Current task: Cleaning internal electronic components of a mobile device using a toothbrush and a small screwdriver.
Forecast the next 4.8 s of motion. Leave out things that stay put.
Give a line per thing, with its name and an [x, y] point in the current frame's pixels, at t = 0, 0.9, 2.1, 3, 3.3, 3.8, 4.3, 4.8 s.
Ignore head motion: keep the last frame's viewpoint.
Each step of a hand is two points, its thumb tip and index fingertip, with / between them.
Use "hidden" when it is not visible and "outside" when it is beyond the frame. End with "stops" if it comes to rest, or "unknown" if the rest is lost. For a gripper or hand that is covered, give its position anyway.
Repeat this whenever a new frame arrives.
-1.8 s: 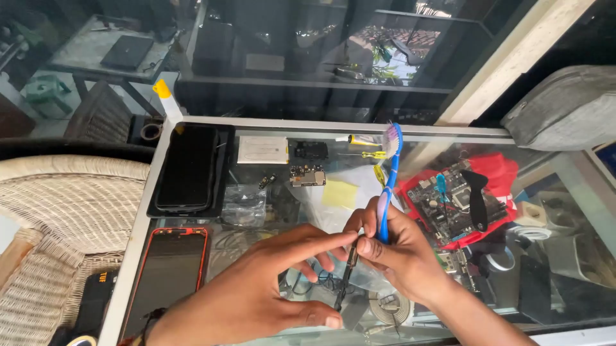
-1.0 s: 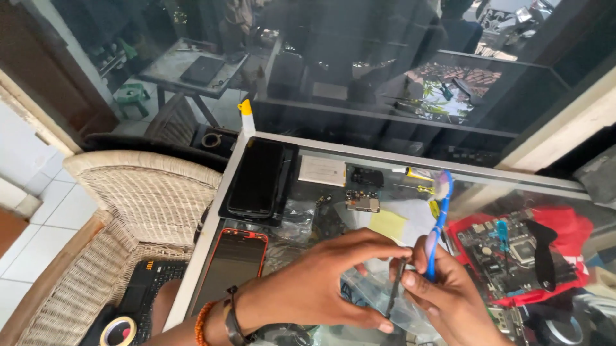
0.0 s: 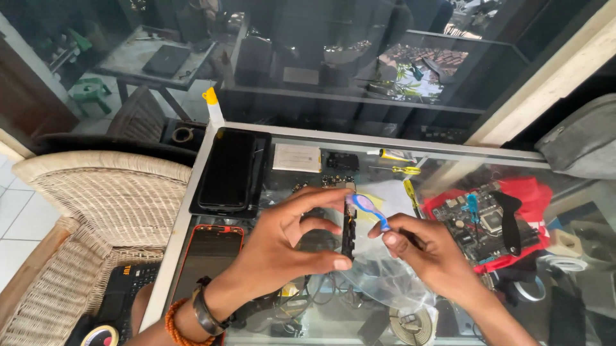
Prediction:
blue toothbrush: [383, 221] [387, 233] [383, 256] [387, 230] [386, 235] [385, 237] [379, 254] [380, 273]
right hand: [386, 236]/[371, 238] [389, 253]/[380, 261] [382, 275]/[372, 277] [388, 250]/[381, 258] [387, 255]/[383, 263] [385, 255]/[382, 263] [381, 271]/[379, 277] [379, 286]/[383, 291]

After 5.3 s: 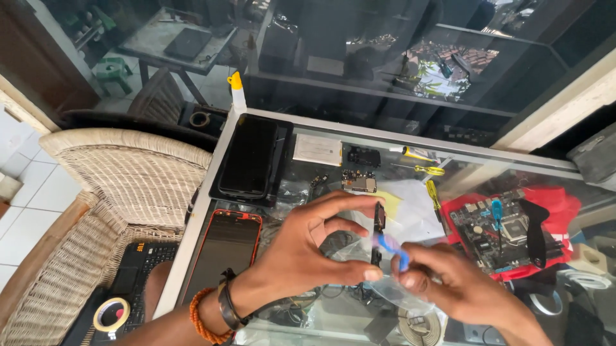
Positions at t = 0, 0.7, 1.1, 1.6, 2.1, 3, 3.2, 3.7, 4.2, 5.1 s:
blue toothbrush: [403, 257] [408, 227] [400, 272] [399, 273] [399, 272] [396, 260] [396, 269] [428, 215] [414, 218] [419, 224]
narrow black phone speaker module: [377, 234] [375, 231] [377, 235] [381, 236] [380, 235] [376, 227] [376, 228] [378, 234] [384, 249] [384, 245]
left hand: [373, 276]/[378, 203] [374, 269]/[378, 196] [377, 276]/[382, 203] [379, 280]/[384, 204] [378, 279]/[383, 203] [374, 266]/[378, 196] [376, 265]/[378, 199] [382, 272]/[381, 201] [383, 283]/[393, 214] [384, 287]/[387, 213]
right hand: [402, 278]/[403, 286] [407, 249]/[408, 262] [395, 288]/[395, 294] [396, 295]/[386, 295] [397, 291]/[391, 296] [395, 283]/[379, 283] [392, 296]/[399, 305] [410, 249]/[397, 249] [390, 250]/[400, 258] [423, 237]/[399, 246]

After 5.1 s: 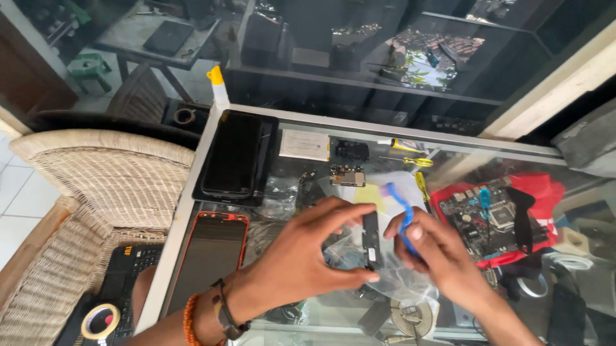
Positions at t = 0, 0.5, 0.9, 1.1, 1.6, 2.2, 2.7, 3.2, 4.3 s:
blue toothbrush: [407, 216] [401, 236] [401, 223] [401, 233] [405, 207] [410, 207] [409, 214] [397, 223] [393, 253]
narrow black phone speaker module: [372, 240] [363, 225] [370, 237] [363, 228] [373, 250] [381, 258] [382, 266] [365, 245] [362, 238]
left hand: [373, 284]/[374, 208] [372, 266]/[367, 187] [377, 276]/[374, 201] [370, 269]/[366, 194] [369, 282]/[379, 219] [376, 299]/[388, 220] [376, 311]/[389, 226] [372, 290]/[369, 203] [368, 289]/[365, 195]
right hand: [411, 230]/[387, 240] [407, 243]/[396, 249] [408, 234]/[394, 244] [407, 241]/[398, 252] [381, 248]/[381, 254] [390, 252]/[383, 256] [389, 258]/[377, 265] [398, 239]/[379, 249] [398, 265]/[381, 274]

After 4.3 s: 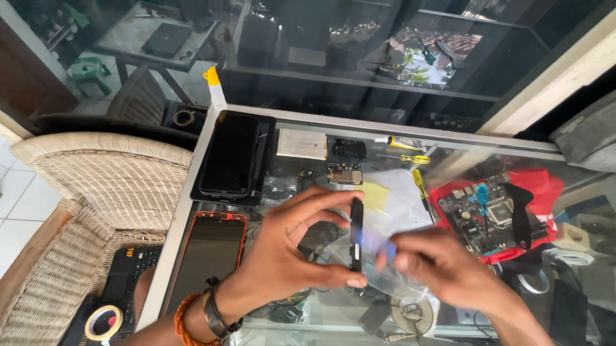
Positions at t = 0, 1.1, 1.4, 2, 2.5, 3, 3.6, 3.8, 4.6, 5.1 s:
blue toothbrush: [389, 250] [392, 278] [391, 261] [394, 239] [392, 240] [407, 223] [411, 217] [414, 218] [404, 233] [403, 252]
narrow black phone speaker module: [356, 235] [363, 242] [360, 238] [358, 239] [359, 237] [359, 223] [362, 231] [364, 236] [362, 235] [359, 225]
left hand: [363, 285]/[359, 193] [368, 289]/[368, 205] [366, 289]/[363, 198] [365, 288]/[361, 196] [366, 288]/[361, 194] [369, 266]/[361, 184] [370, 273]/[367, 195] [372, 277]/[371, 199] [370, 275]/[363, 200] [368, 272]/[360, 189]
right hand: [394, 262]/[378, 271] [393, 285]/[382, 288] [393, 267]/[388, 275] [400, 248]/[386, 258] [398, 252]/[382, 263] [408, 228]/[396, 220] [417, 225]/[405, 213] [417, 225]/[409, 212] [407, 238]/[395, 230] [409, 257]/[395, 251]

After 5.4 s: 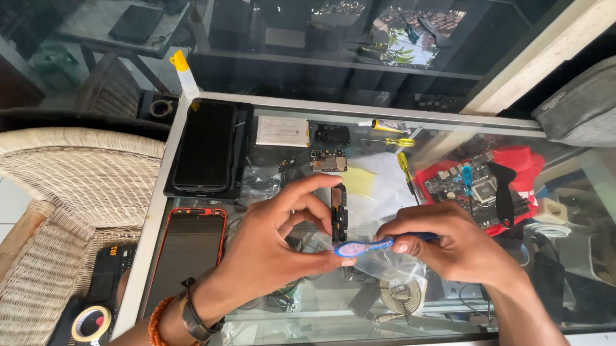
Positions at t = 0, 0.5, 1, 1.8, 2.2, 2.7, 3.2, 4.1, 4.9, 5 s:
blue toothbrush: [388, 242] [393, 222] [392, 217] [393, 205] [387, 238] [389, 229] [391, 209] [385, 222] [387, 222] [390, 206]
narrow black phone speaker module: [339, 216] [346, 227] [343, 223] [342, 222] [345, 224] [346, 230] [347, 229] [347, 228] [343, 224] [342, 224]
left hand: [350, 264]/[339, 180] [355, 273]/[346, 189] [354, 266]/[343, 184] [352, 266]/[344, 186] [353, 272]/[345, 188] [352, 278]/[348, 192] [354, 273]/[351, 194] [354, 272]/[349, 192] [350, 271]/[347, 188] [347, 267]/[344, 186]
right hand: [393, 246]/[380, 240] [398, 228]/[386, 218] [396, 223]/[385, 210] [396, 213]/[384, 206] [391, 243]/[377, 239] [393, 235]/[379, 229] [393, 218]/[378, 215] [390, 229]/[381, 227] [392, 230]/[384, 232] [394, 217]/[385, 218]

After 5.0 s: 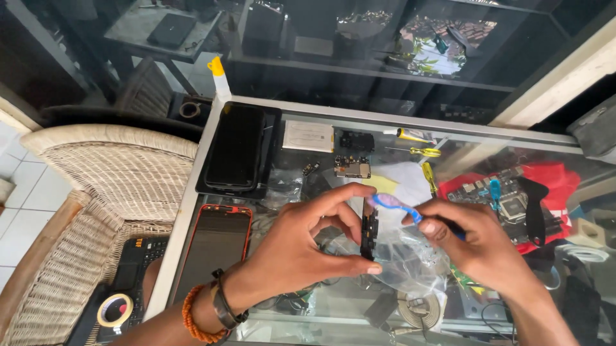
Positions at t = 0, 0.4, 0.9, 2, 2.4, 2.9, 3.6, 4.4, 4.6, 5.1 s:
blue toothbrush: [416, 214] [410, 246] [412, 251] [414, 241] [418, 217] [414, 248] [420, 241] [427, 217] [416, 239] [413, 246]
right hand: [420, 225]/[410, 227] [413, 252]/[401, 251] [415, 256]/[403, 253] [418, 246]/[406, 238] [426, 226]/[416, 224] [420, 252]/[406, 247] [428, 242]/[414, 232] [433, 227]/[423, 226] [423, 244]/[408, 238] [417, 252]/[405, 244]

